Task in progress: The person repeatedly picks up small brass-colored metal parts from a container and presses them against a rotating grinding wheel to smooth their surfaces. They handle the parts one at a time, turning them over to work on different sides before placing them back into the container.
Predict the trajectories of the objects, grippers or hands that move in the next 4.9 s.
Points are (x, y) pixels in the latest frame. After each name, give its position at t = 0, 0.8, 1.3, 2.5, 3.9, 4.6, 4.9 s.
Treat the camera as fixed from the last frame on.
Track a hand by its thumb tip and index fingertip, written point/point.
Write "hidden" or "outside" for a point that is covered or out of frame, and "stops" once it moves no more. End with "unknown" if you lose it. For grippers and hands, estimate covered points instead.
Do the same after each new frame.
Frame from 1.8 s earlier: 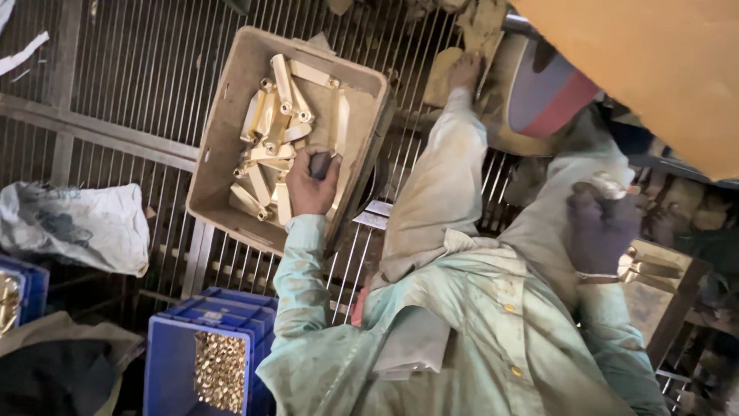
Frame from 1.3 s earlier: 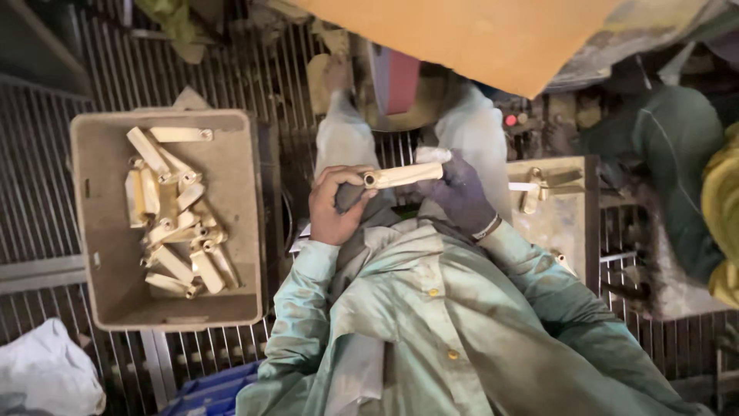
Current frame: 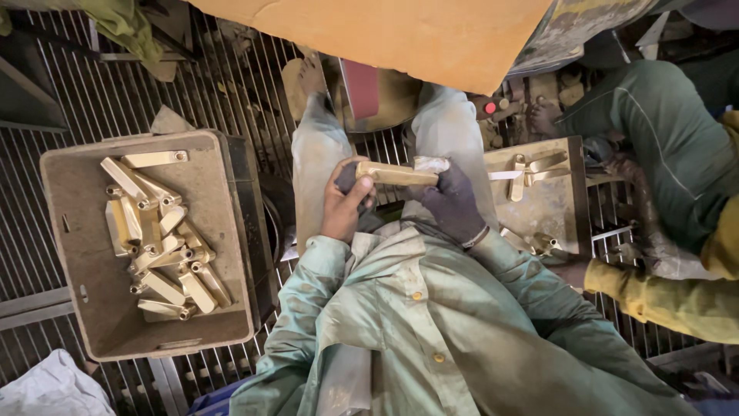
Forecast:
brass lever handle: (397, 174) (410, 163) (386, 182) (370, 125) (370, 124) (388, 179) (391, 179)
left hand: (368, 180)/(366, 164) (383, 189)/(392, 195) (370, 150)/(378, 145) (358, 118)/(368, 115) (354, 103)/(371, 104) (359, 147)/(374, 138) (362, 147)/(377, 138)
right hand: (416, 188)/(417, 168) (415, 182)/(401, 161) (396, 195)/(380, 185) (367, 142)/(359, 137) (381, 120)/(369, 121) (411, 191)/(385, 183) (416, 195)/(384, 183)

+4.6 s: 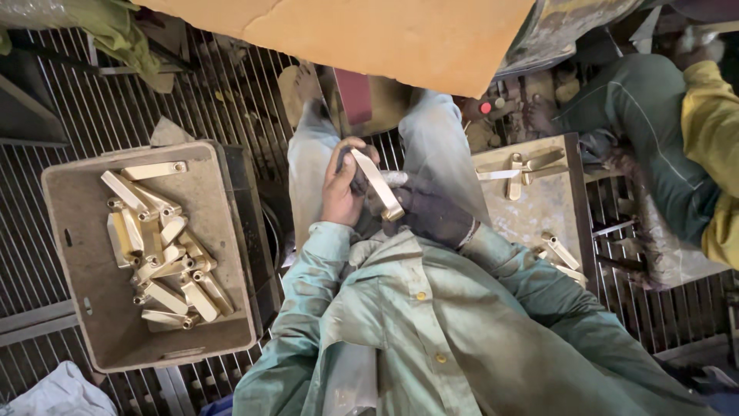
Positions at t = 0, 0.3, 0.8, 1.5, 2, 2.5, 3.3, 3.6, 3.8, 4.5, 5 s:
brass lever handle: (376, 184) (378, 184) (369, 156) (361, 126) (362, 130) (363, 134) (373, 171) (375, 167) (376, 178) (370, 152) (364, 132)
left hand: (347, 154)/(362, 145) (350, 154)/(365, 144) (352, 140)/(365, 133) (349, 114)/(362, 114) (343, 101)/(356, 97) (354, 118)/(364, 116) (348, 146)/(355, 139) (359, 145)/(357, 144) (354, 144)/(355, 142) (354, 138)/(367, 133) (346, 124)/(365, 129)
right hand: (398, 195)/(373, 187) (401, 199)/(372, 188) (387, 166)/(366, 166) (367, 119)/(356, 118) (347, 137)/(352, 137) (364, 155)/(354, 142) (384, 212)/(376, 192) (386, 204)/(385, 186) (393, 202)/(374, 182) (388, 157)/(369, 159) (368, 137)/(358, 134)

